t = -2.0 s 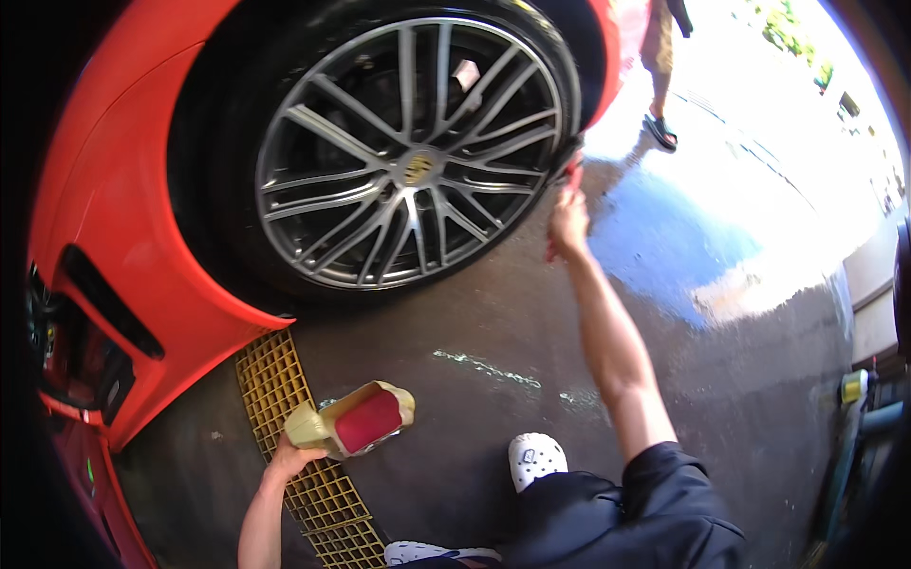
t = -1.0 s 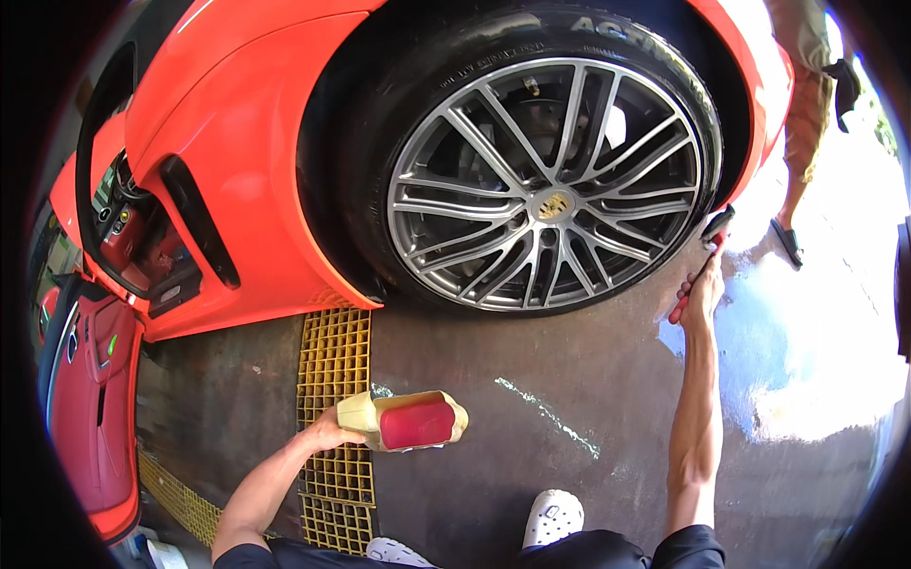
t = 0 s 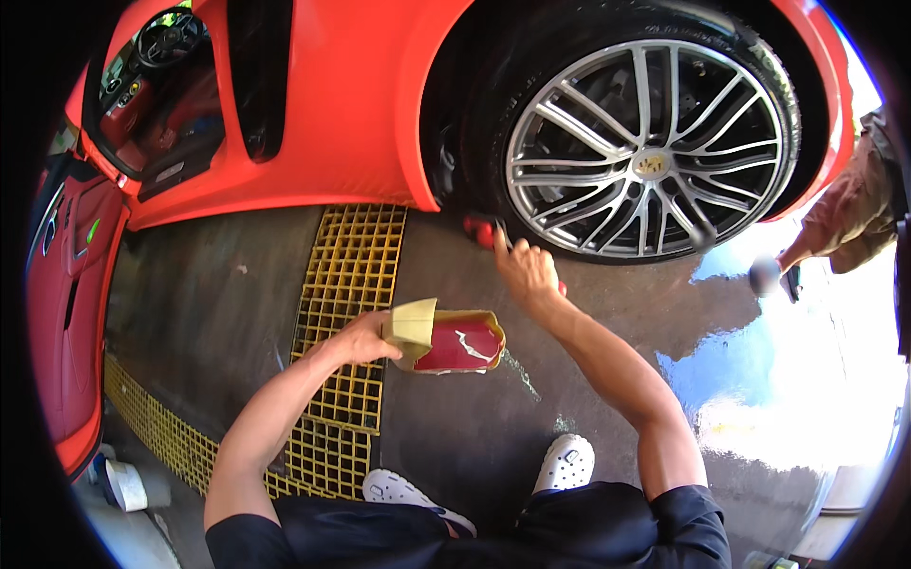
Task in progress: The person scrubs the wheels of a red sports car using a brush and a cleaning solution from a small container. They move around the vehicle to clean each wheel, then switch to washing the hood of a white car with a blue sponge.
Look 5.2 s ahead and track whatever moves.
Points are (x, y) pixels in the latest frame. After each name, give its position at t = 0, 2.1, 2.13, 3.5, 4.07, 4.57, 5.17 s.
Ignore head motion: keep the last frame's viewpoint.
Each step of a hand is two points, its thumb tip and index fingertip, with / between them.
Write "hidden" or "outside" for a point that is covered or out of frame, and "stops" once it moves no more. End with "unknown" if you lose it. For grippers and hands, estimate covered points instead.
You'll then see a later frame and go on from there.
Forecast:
red and black tire brush: (501, 242) (498, 269) (503, 279) hidden hidden hidden hidden
cut-open yellow plastic jug: (444, 339) (410, 346) (411, 347) hidden hidden hidden (848, 100)
left hand: (396, 357)/(406, 332) (384, 370)/(393, 312) (382, 369)/(390, 319) unknown
right hand: (512, 260)/(505, 228) (510, 313)/(485, 296) (520, 325)/(493, 305) unknown

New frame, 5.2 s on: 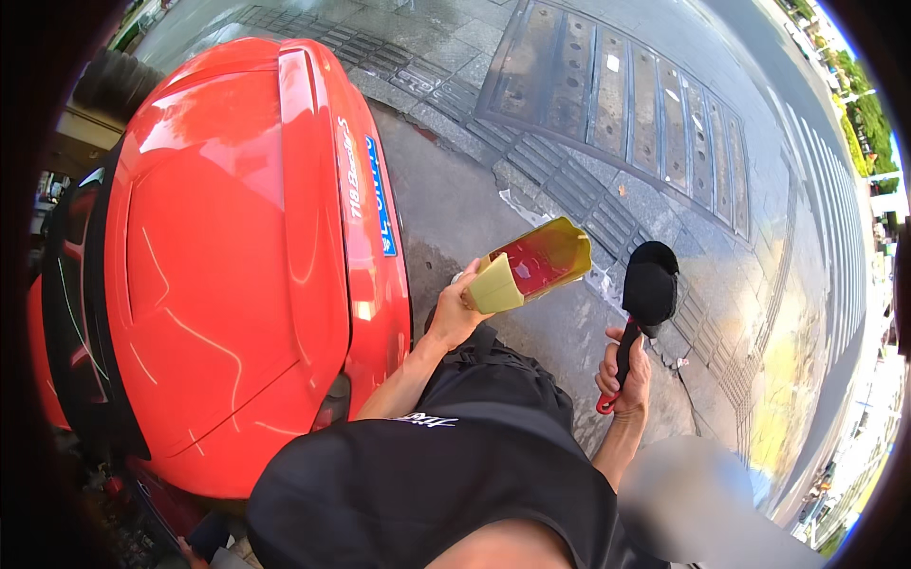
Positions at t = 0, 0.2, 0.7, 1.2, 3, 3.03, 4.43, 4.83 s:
red and black tire brush: (635, 323) (642, 203) outside outside (209, 87) (207, 88) (185, 141) (210, 143)
cut-open yellow plastic jug: (528, 266) (507, 164) (428, 33) outside (288, 87) (287, 91) (293, 101) (294, 99)
left hand: (494, 304)/(487, 263) (480, 199)/(470, 165) (430, 49)/(407, 46) (364, 6)/(342, 13) (298, 76)/(298, 82) (298, 79)/(298, 85) (304, 88)/(303, 101) (305, 86)/(303, 95)
right hand: (647, 336)/(611, 330) (651, 210)/(619, 211) outside/(514, 1) outside (214, 83)/(210, 91) (214, 84)/(208, 93) (187, 138)/(184, 144) (209, 140)/(211, 146)

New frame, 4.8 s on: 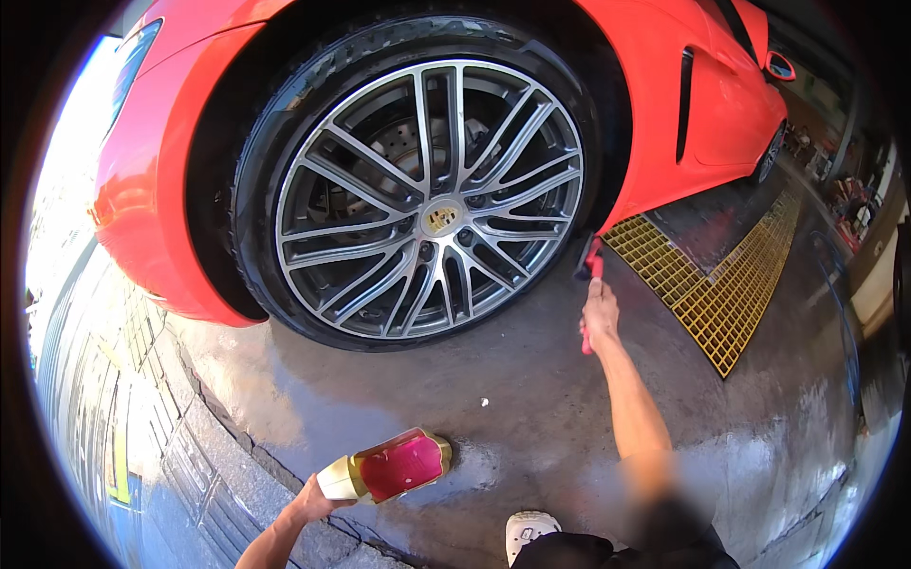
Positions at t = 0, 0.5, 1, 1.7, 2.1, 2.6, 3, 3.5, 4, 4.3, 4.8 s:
red and black tire brush: (594, 280) (569, 72) (627, 209) (594, 235) (539, 312) (583, 271) (492, 348) (514, 322) (389, 377) (318, 375) (294, 301)
left hand: (359, 501)/(356, 472) (356, 510)/(350, 464) (355, 510)/(346, 466) (355, 514)/(346, 465) (348, 513)/(343, 465) (347, 514)/(338, 463) (344, 514)/(337, 464) (351, 511)/(346, 459) (363, 505)/(355, 463) (363, 502)/(363, 465) (365, 500)/(372, 475)
right hand: (597, 278)/(590, 284) (587, 110)/(589, 71) (623, 239)/(644, 214) (580, 258)/(606, 239) (525, 326)/(552, 314) (579, 268)/(573, 268) (493, 345)/(487, 353) (513, 312)/(508, 321) (394, 365)/(385, 383) (318, 354)/(312, 381) (317, 328)/(300, 291)

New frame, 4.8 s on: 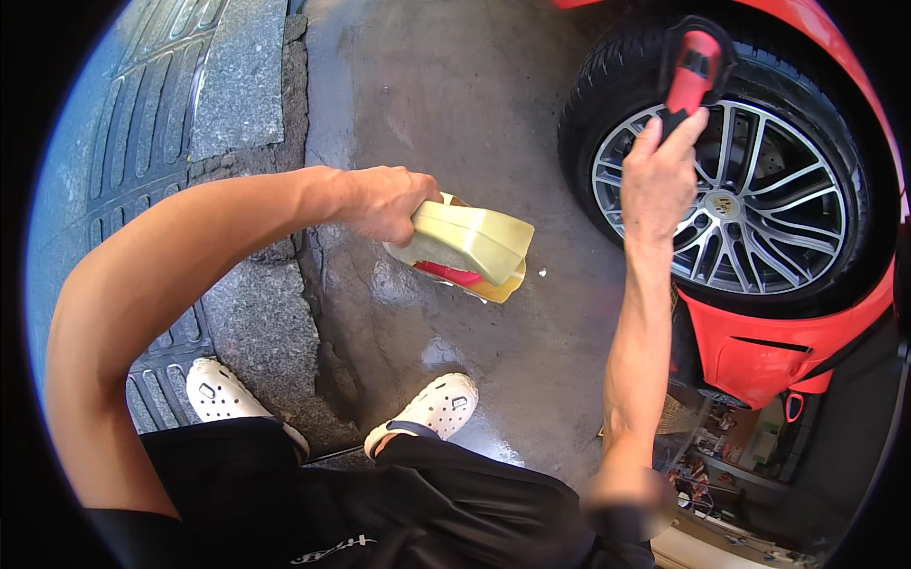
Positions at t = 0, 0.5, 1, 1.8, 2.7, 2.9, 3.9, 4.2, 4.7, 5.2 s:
red and black tire brush: (683, 97) (615, 103) (561, 185) (576, 220) (602, 265) (749, 173) (599, 134) (586, 122) (589, 260) (670, 288)
right hand: (651, 121)/(700, 110) (602, 150)/(645, 117) (568, 224)/(574, 185) (578, 243)/(588, 218) (597, 297)/(614, 273) (728, 196)/(723, 165) (577, 166)/(615, 153) (562, 148)/(601, 140) (587, 281)/(604, 268) (662, 318)/(674, 304)

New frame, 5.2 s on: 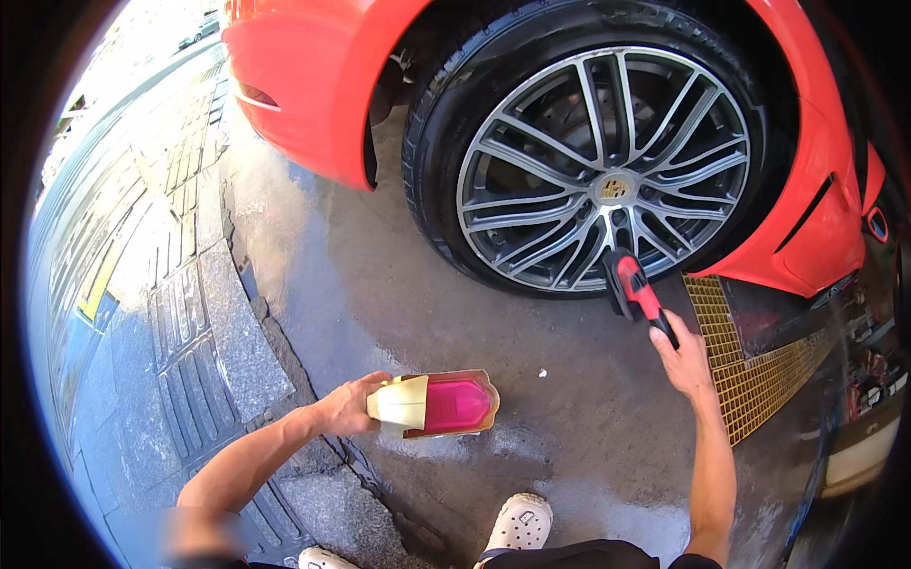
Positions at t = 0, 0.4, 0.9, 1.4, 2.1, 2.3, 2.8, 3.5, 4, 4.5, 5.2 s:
red and black tire brush: (645, 300) (677, 77) (437, 153) (649, 64) (755, 153) (767, 193) (758, 174) (765, 214) (715, 269) (537, 323) (513, 133)
cut-open yellow plastic jug: (434, 404) (431, 402) (435, 402) (432, 402) (424, 400) (425, 400) (416, 400) (414, 399) (425, 404) (436, 404) (432, 400)
left hand: (383, 428)/(400, 391) (378, 425)/(394, 391) (386, 426)/(399, 383) (380, 424)/(396, 380) (369, 422)/(391, 388) (369, 421)/(388, 387) (364, 426)/(383, 391) (359, 427)/(384, 387) (372, 428)/(391, 381) (381, 427)/(398, 391) (380, 418)/(394, 384)
right hand: (655, 332)/(663, 308) (674, 74)/(643, 71) (440, 209)/(471, 173) (621, 89)/(645, 87) (749, 187)/(769, 172) (757, 219)/(774, 210) (745, 195)/(763, 190) (765, 225)/(749, 221) (718, 266)/(702, 271) (549, 312)/(530, 321) (533, 126)/(496, 145)

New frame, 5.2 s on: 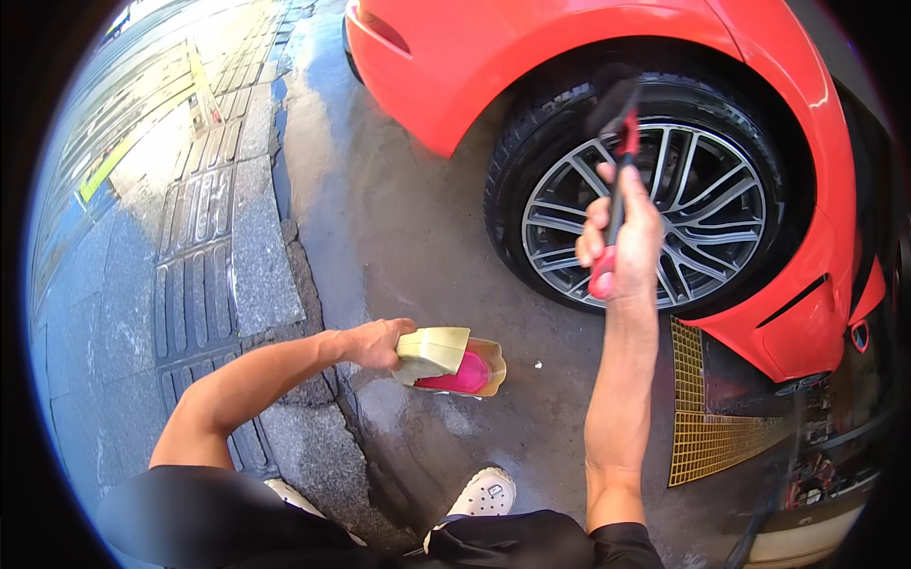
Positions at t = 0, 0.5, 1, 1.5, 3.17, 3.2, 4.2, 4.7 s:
red and black tire brush: (621, 168) (577, 166) (585, 318) (564, 403) hidden hidden hidden hidden
cut-open yellow plastic jug: (450, 361) (458, 367) (455, 366) (464, 374) hidden hidden (869, 447) (866, 435)
left hand: (397, 365)/(417, 337) (406, 372)/(424, 350) (405, 380)/(425, 356) (426, 402)/(435, 383) unknown
right hand: (639, 170)/(602, 170) (563, 206)/(594, 182) (614, 348)/(620, 327) (575, 455)/(591, 440) unknown

